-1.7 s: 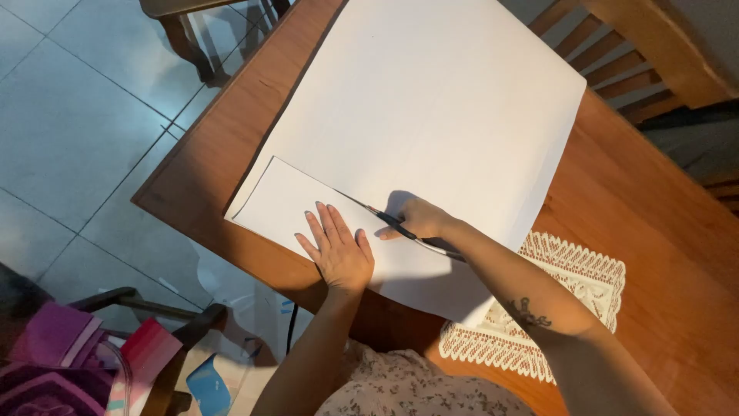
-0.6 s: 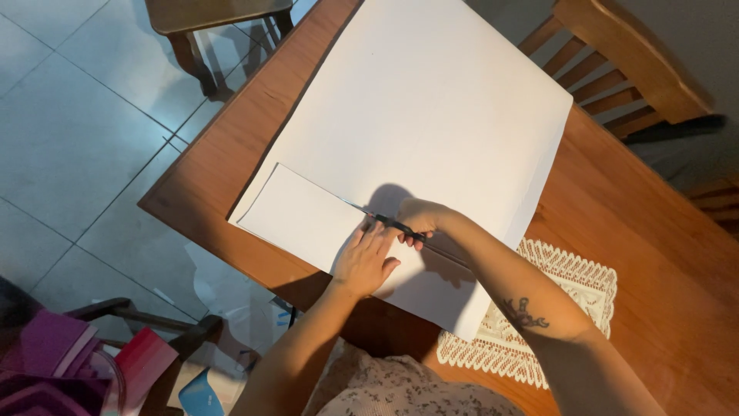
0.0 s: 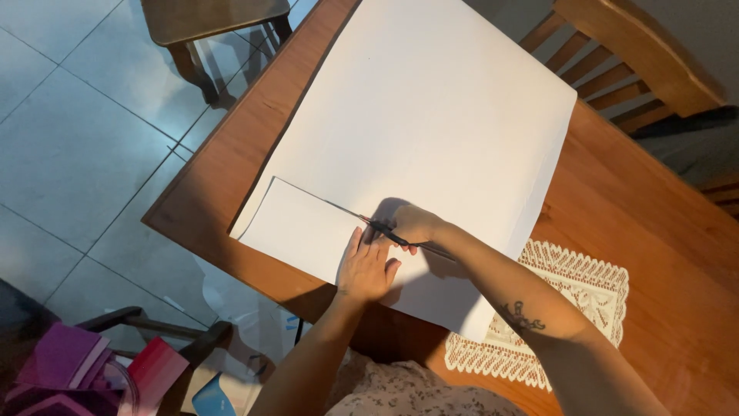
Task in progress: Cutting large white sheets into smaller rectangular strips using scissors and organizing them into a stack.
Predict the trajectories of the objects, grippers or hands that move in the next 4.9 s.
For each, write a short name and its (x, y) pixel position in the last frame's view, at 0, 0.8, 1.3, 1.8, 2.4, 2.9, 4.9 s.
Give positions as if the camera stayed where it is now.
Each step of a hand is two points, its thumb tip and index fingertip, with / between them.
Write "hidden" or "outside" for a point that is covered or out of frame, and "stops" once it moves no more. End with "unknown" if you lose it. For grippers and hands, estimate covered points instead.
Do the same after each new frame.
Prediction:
black-handled scissors: (379, 228) (354, 216) (338, 207) (322, 200) (295, 188) (281, 183) outside
large white sheet: (421, 139) (421, 139) (421, 139) (421, 139) (421, 139) (421, 139) (415, 167)
shorter white strip: (346, 248) (346, 248) (346, 248) (346, 248) (346, 248) (346, 248) (582, 403)
left hand: (403, 263)/(387, 240) (398, 262)/(386, 237) (394, 260)/(386, 231) (394, 259)/(387, 230) (391, 264)/(387, 239) (389, 264)/(386, 245) (339, 328)/(337, 305)
right hand: (383, 250)/(394, 248) (358, 237)/(374, 240) (330, 237)/(360, 234) (318, 222)/(348, 223) (291, 215)/(321, 214) (277, 209)/(303, 207) outside

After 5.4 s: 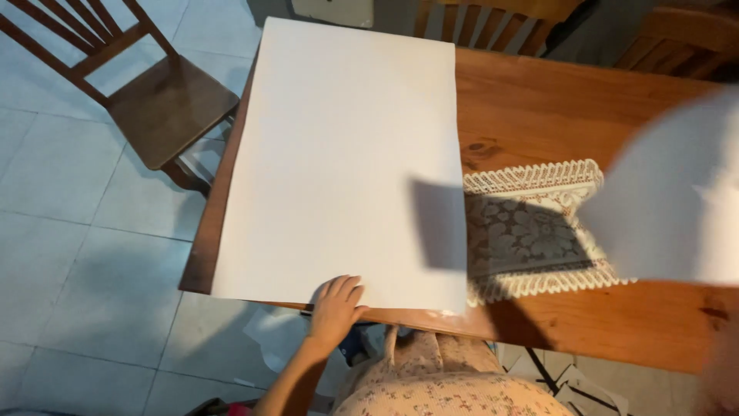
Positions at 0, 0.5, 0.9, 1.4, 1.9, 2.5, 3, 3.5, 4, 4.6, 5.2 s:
black-handled scissors: (730, 237) (630, 123) (443, 263) (415, 252) (432, 204) (437, 236) (450, 252) (457, 263) (467, 265) (470, 270) (472, 272)
shorter white strip: (676, 196) (403, 188) (318, 274) (318, 273) (319, 253) (367, 200) stops
longer creased white strip: hidden (163, 223) (194, 271) (200, 271) (338, 280) stops
left hand: (367, 307)/(362, 287) (365, 320)/(360, 291) (365, 322)/(358, 300) (370, 321)/(358, 301) (375, 317)/(364, 298) (374, 315)/(363, 297) (333, 308)/(333, 306) (235, 273)/(211, 264) (234, 266)/(223, 259) (235, 268)/(223, 262) (224, 262)/(221, 258)
right hand: (677, 168)/(732, 171) (525, 157)/(547, 145) (443, 280)/(449, 263) (434, 275)/(439, 262) (425, 208)/(430, 205) (444, 260)/(451, 254) (454, 272)/(455, 265) (452, 279)/(458, 273) (466, 284)/(469, 276) (470, 288)/(469, 277) (472, 290)/(474, 285)

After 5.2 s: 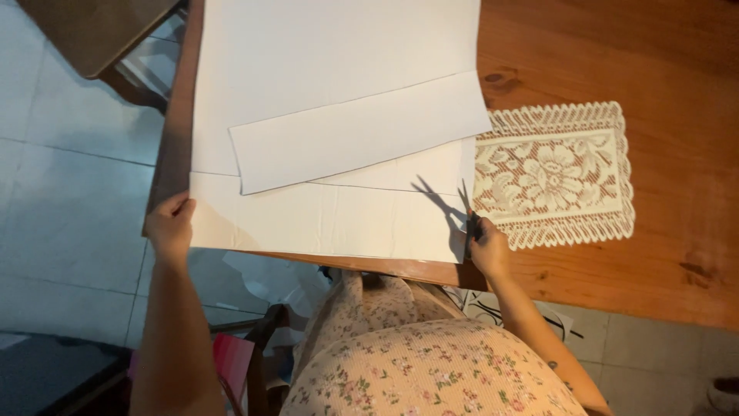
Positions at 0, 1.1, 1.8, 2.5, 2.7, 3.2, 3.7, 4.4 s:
black-handled scissors: (471, 217) (470, 214) (510, 213) (508, 202) (507, 201) (504, 200) (487, 199) (475, 196)
left hand: (193, 200)/(189, 195) (236, 202)/(224, 191) (377, 226)/(367, 200) (402, 215)/(368, 192) stops
right hand: (469, 236)/(471, 230) (466, 234)/(471, 226) (519, 237)/(531, 235) (513, 225)/(529, 220) (517, 225)/(535, 217) (512, 222)/(529, 216) (498, 219)/(513, 214) (493, 215)/(504, 211)

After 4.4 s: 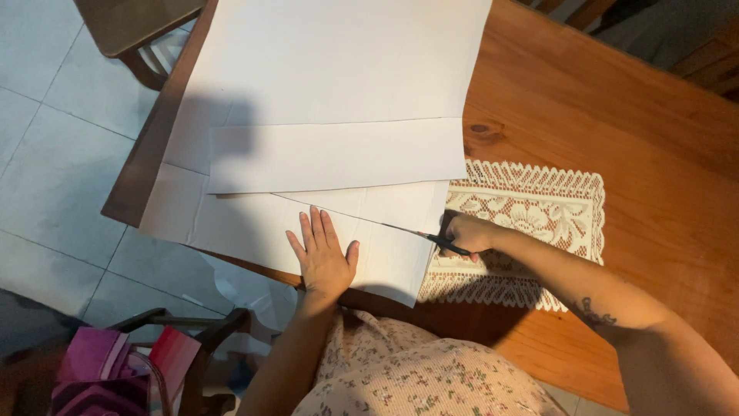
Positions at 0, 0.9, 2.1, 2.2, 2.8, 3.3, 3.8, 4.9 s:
black-handled scissors: (432, 238) (378, 131) (426, 237) (421, 237) (417, 234) (402, 231) (389, 229) (376, 227)
shorter white strip: (337, 156) (332, 159) (364, 122) stops
left hand: (357, 243)/(324, 213) (355, 245)/(322, 216) (354, 243)/(318, 214) (354, 243)/(318, 214) (356, 244)/(318, 215) (360, 245)/(318, 216) (361, 246)/(317, 217) (341, 241)/(310, 217)
right hand: (445, 260)/(457, 258) (402, 147)/(397, 123) (429, 266)/(459, 260) (423, 264)/(452, 259) (421, 260)/(450, 257) (407, 258)/(433, 255) (392, 256)/(419, 250) (381, 250)/(404, 245)

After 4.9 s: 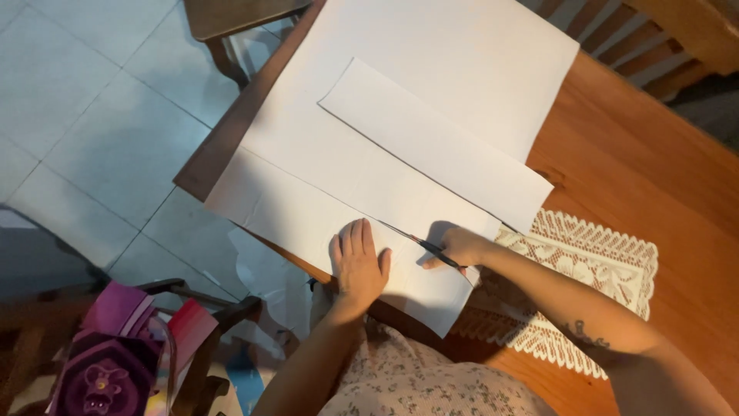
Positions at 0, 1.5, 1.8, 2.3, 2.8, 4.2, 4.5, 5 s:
black-handled scissors: (424, 244) (398, 232) (391, 230) (373, 222) (370, 220) (346, 203) (342, 200) (336, 197)
left hand: (389, 250)/(366, 220) (356, 228)/(322, 206) (354, 228)/(321, 206) (354, 228)/(321, 206) (354, 229)/(321, 206) (312, 202)/(280, 181) stops
right hand: (426, 268)/(448, 267) (397, 257)/(424, 257) (392, 254)/(417, 252) (371, 248)/(401, 246) (368, 243)/(393, 242) (342, 227)/(373, 226) (330, 225)/(363, 223) (329, 223)/(360, 218)

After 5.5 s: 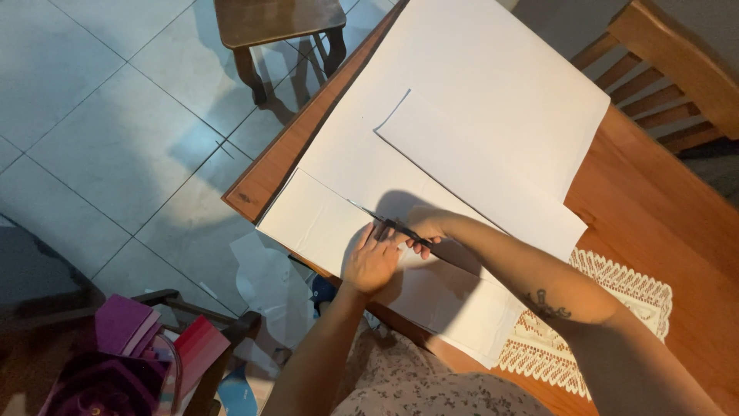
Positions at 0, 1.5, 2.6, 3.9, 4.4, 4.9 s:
black-handled scissors: (391, 225) (357, 209) (312, 181) (458, 287) (414, 265) (419, 268)
left hand: (403, 248)/(397, 239) (403, 251)/(399, 235) (399, 248)/(390, 248) (407, 254)/(407, 231) (401, 252)/(406, 224) (409, 217)/(409, 212)
right hand: (391, 246)/(407, 248) (351, 227)/(368, 220) (316, 211)/(337, 214) (476, 304)/(480, 283) (426, 287)/(438, 266) (431, 277)/(435, 264)

